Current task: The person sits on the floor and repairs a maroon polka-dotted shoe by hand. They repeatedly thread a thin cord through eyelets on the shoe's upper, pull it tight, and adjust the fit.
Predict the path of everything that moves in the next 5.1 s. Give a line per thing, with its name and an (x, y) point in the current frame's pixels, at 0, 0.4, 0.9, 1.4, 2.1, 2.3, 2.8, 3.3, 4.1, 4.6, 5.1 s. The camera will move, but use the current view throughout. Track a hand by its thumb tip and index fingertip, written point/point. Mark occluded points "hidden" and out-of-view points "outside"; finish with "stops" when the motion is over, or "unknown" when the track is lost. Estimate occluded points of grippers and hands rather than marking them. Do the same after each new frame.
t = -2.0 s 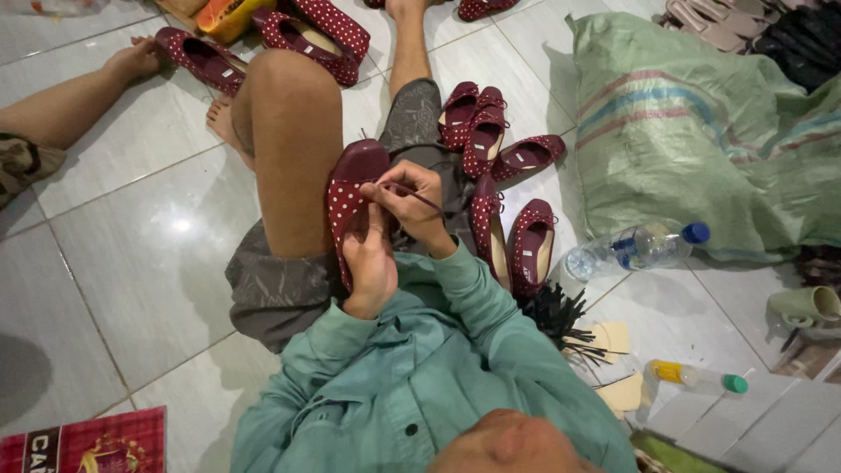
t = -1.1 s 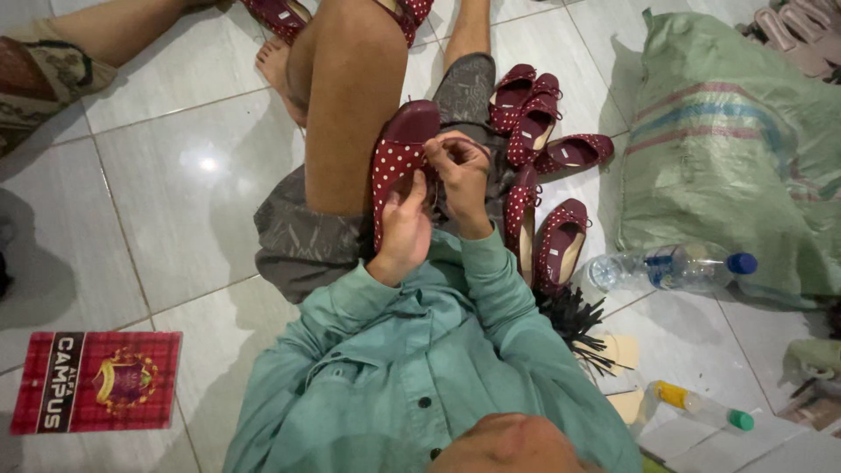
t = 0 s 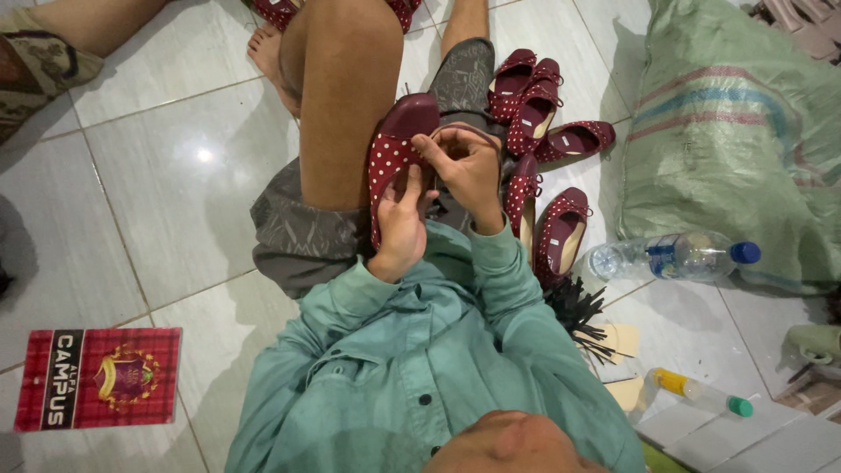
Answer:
maroon polka-dot flat shoe: (397, 162) (399, 161) (389, 149) (383, 149) (384, 149) (380, 149) (383, 149) (390, 147) (387, 155) stops
thin maroon cord: (463, 129) (461, 134) (463, 137) (466, 151) (467, 166) (457, 153) (445, 145) (434, 146) stops
left hand: (411, 171)/(414, 159) (415, 171)/(425, 157) (410, 162)/(425, 147) (404, 159)/(420, 141) (399, 164)/(420, 149) (396, 164)/(417, 150) (395, 165)/(416, 146) (396, 165)/(426, 141) (398, 168)/(416, 162) (402, 166)/(429, 155) (400, 173)/(424, 158)
right hand: (419, 138)/(428, 145) (423, 135)/(432, 144) (415, 142)/(425, 137) (414, 149)/(420, 141) (427, 179)/(428, 157) (422, 174)/(429, 154) (421, 170)/(424, 151) (415, 170)/(430, 146) (426, 176)/(424, 155) (424, 167)/(429, 156) (427, 163)/(432, 145)

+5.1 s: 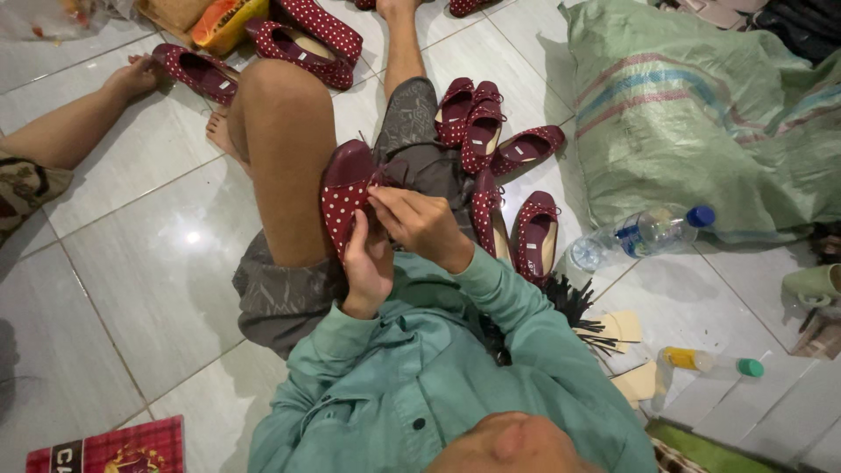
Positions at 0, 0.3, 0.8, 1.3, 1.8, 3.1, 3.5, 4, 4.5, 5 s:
maroon polka-dot flat shoe: (347, 204) (344, 204) (345, 203) (348, 203) (346, 202) (348, 202) (347, 202) (347, 203) (345, 208) (332, 215)
thin maroon cord: (376, 185) (373, 186) (368, 187) (368, 189) (365, 187) (364, 188) (363, 188) (364, 192) (361, 199) (358, 204)
left hand: (357, 218)/(377, 200) (355, 216)/(373, 195) (359, 211)/(377, 196) (358, 211)/(374, 193) (360, 211)/(377, 191) (363, 216)/(378, 198) (359, 218)/(371, 199) (359, 220)/(376, 200) (356, 228)/(374, 206) (379, 264)/(370, 236)
right hand: (375, 205)/(375, 189) (373, 204)/(371, 187) (371, 211)/(370, 196) (369, 204)/(367, 191) (367, 207)/(364, 190) (365, 203)/(362, 191) (362, 204)/(363, 190) (366, 198)/(365, 194) (362, 205)/(365, 204) (360, 224)/(370, 216)

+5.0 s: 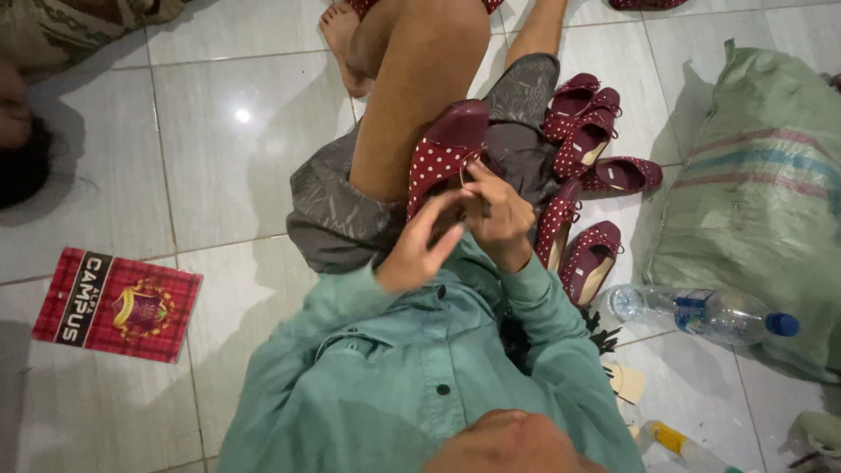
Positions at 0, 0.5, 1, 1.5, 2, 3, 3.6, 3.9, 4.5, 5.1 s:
maroon polka-dot flat shoe: (443, 163) (435, 174) (425, 174) (418, 183) (417, 179) (418, 179) (425, 178) (426, 178) (427, 177) (428, 171)
thin maroon cord: (473, 164) (461, 166) (464, 170) (477, 180) (483, 192) (500, 205) (512, 152) (519, 140) (520, 140) (475, 196)
left hand: (458, 230)/(463, 200) (430, 181)/(452, 169) (435, 183)/(433, 180) (432, 166)/(428, 165) (439, 167)/(436, 155) (443, 160)/(434, 147) (446, 167)/(445, 153) (440, 160)/(435, 150) (446, 157)/(438, 148) (445, 152)/(441, 143)
right hand: (464, 184)/(478, 181) (462, 181)/(466, 181) (494, 177)/(520, 164) (495, 217)/(493, 211) (510, 245)/(500, 240) (541, 270)/(533, 254) (568, 182)/(558, 164) (585, 166)/(564, 149) (574, 168)/(566, 150) (438, 214)/(439, 212)

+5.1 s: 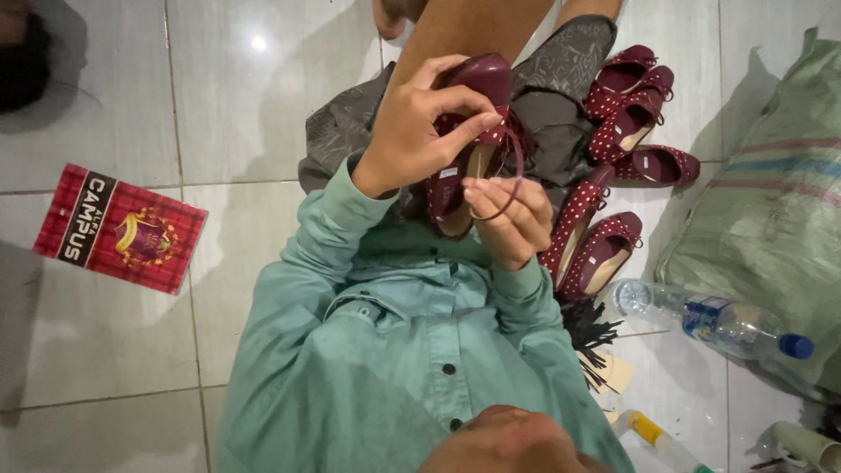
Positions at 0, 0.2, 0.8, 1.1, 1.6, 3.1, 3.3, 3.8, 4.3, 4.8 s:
thin maroon cord: (516, 177) (513, 185) (507, 185) (501, 186) (519, 187) (510, 192) (510, 192) (506, 192) (505, 186) (508, 183)
left hand: (492, 123)/(488, 112) (489, 128)/(488, 117) (488, 132)/(490, 115) (487, 134)/(490, 117) (498, 136)/(490, 124) (493, 141)/(499, 125) stops
right hand: (471, 191)/(474, 190) (463, 183)/(463, 179) (457, 180)/(451, 170) (454, 163)/(453, 155) (468, 177)/(463, 173) (474, 163)/(463, 160) (473, 166)/(463, 158) (474, 167)/(461, 156) (474, 158)/(465, 152) (473, 152)/(464, 149)

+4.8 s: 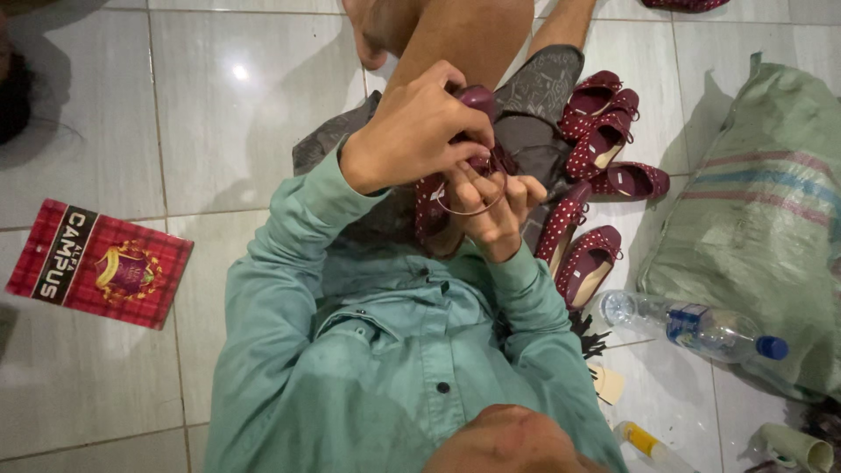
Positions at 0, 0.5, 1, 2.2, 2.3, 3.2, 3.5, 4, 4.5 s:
maroon polka-dot flat shoe: (453, 168) (457, 168) (467, 167) (491, 170) (487, 170) (470, 174) (474, 174) (482, 176) (488, 170)
thin maroon cord: (493, 198) (495, 205) (477, 202) (490, 202) (477, 200) (492, 164) (498, 167) (468, 153) (502, 183)
left hand: (480, 155)/(482, 144) (483, 155)/(487, 142) (487, 153)/(495, 137) (493, 154)/(507, 137) (489, 155)/(504, 137) (465, 148)/(467, 136) (469, 144)/(468, 132) (478, 147)/(477, 135) (486, 145)/(486, 142)
right hand: (459, 169)/(451, 166) (460, 183)/(451, 174) (463, 166)/(461, 166) (480, 168)/(511, 144) (485, 172)/(509, 147) (526, 176)/(522, 171) (562, 196)/(548, 195) (489, 180)/(478, 161) (485, 172)/(492, 156)

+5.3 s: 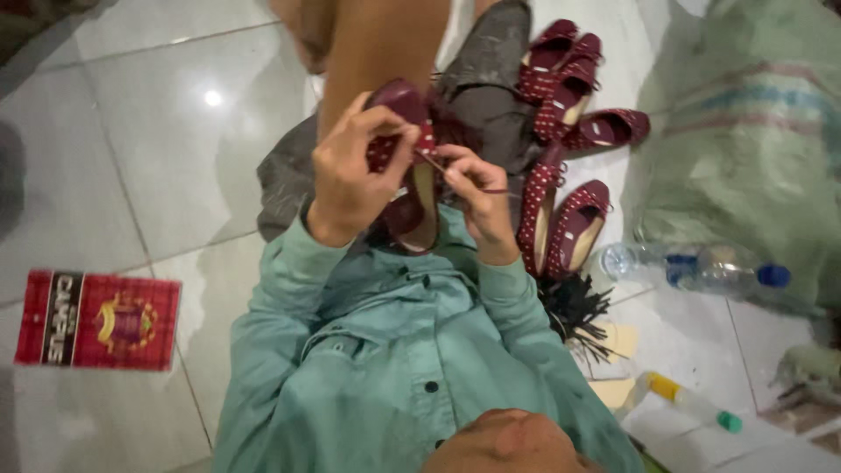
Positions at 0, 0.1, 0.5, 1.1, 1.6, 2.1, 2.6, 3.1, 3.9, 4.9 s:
maroon polka-dot flat shoe: (405, 164) (403, 162) (407, 171) (398, 176) (402, 176) (396, 179) (401, 174) (401, 178) (406, 183) (389, 178)
thin maroon cord: (453, 175) (443, 164) (468, 163) (435, 176) (427, 165) (430, 161) (427, 148) (436, 156) (440, 149) (420, 148)
left hand: (415, 129)/(392, 115) (414, 126)/(392, 108) (411, 145)/(401, 120) (395, 145)/(374, 132) (394, 142)/(386, 136) (393, 152)/(386, 142) (403, 167)/(397, 151) (403, 160)/(387, 159) (400, 169)/(393, 162) (383, 164)/(383, 148)
right hand: (451, 172)/(449, 177) (455, 177)/(453, 172) (439, 162)/(443, 147) (402, 162)/(413, 147) (420, 169)/(427, 163) (446, 168)/(439, 153) (432, 157)/(438, 141) (425, 164)/(420, 151) (423, 160)/(425, 163) (423, 151)/(426, 163)

